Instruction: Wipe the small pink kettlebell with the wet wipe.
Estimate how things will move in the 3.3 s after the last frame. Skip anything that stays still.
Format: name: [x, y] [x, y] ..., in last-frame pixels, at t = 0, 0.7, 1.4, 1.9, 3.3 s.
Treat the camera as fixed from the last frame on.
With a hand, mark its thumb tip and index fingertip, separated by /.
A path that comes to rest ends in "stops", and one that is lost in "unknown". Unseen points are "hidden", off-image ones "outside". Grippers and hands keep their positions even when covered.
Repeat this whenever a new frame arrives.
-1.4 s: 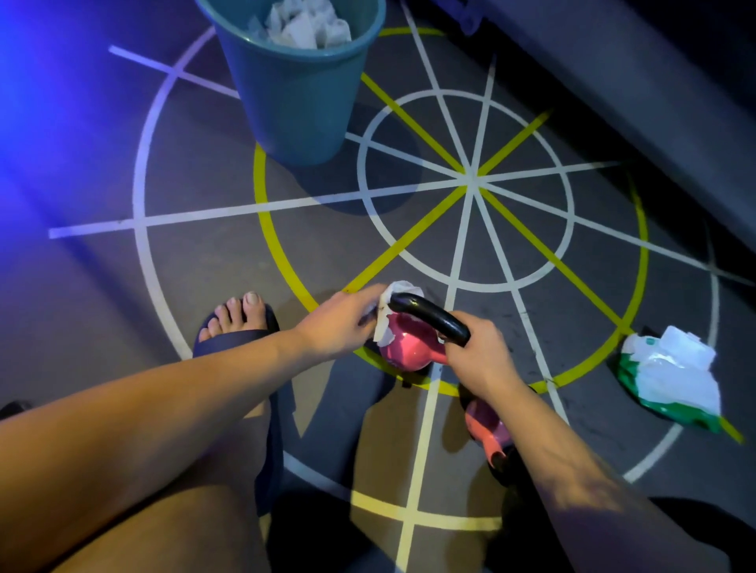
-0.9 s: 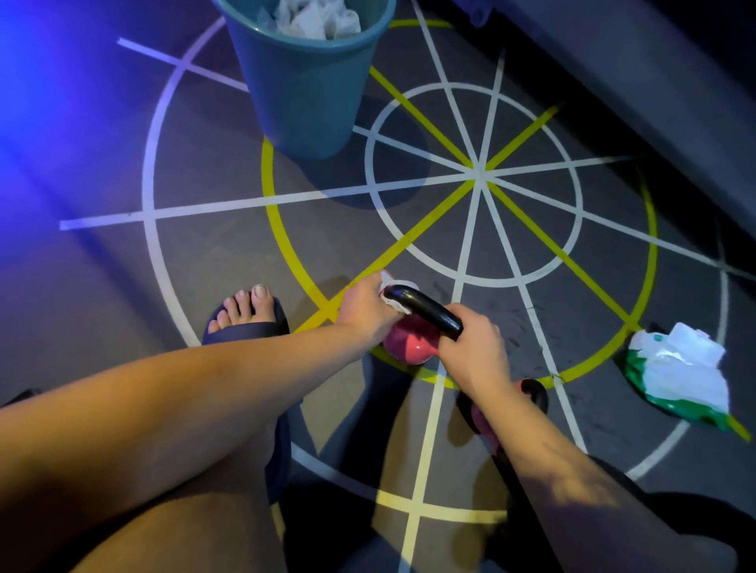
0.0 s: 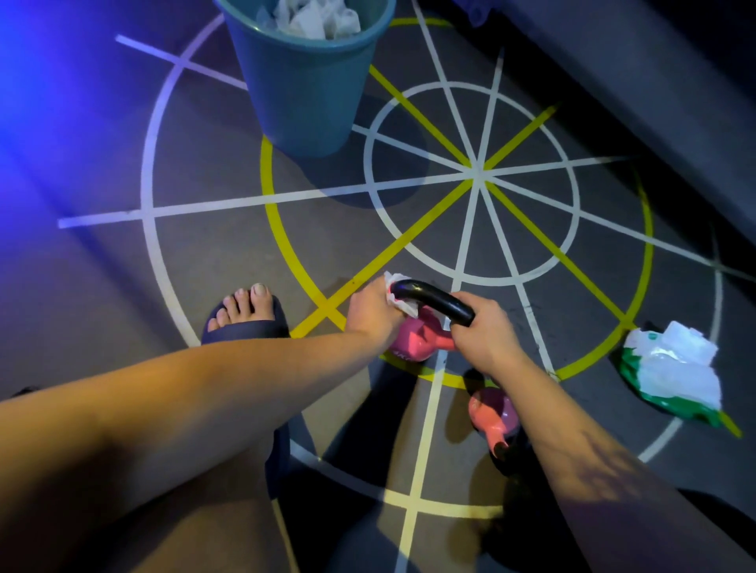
small pink kettlebell with black handle: [421, 327] [433, 335] [459, 356] [519, 410] outside
crumpled white wet wipe: [398, 294] [403, 389] [417, 418] [393, 316] hidden
left hand: [409, 299]/[413, 287] [418, 382]/[394, 353] [434, 416]/[412, 382] [384, 325]/[380, 311] outside
right hand: [453, 328]/[438, 312] [467, 335]/[448, 328] [466, 341]/[454, 341] [496, 332]/[487, 337] outside

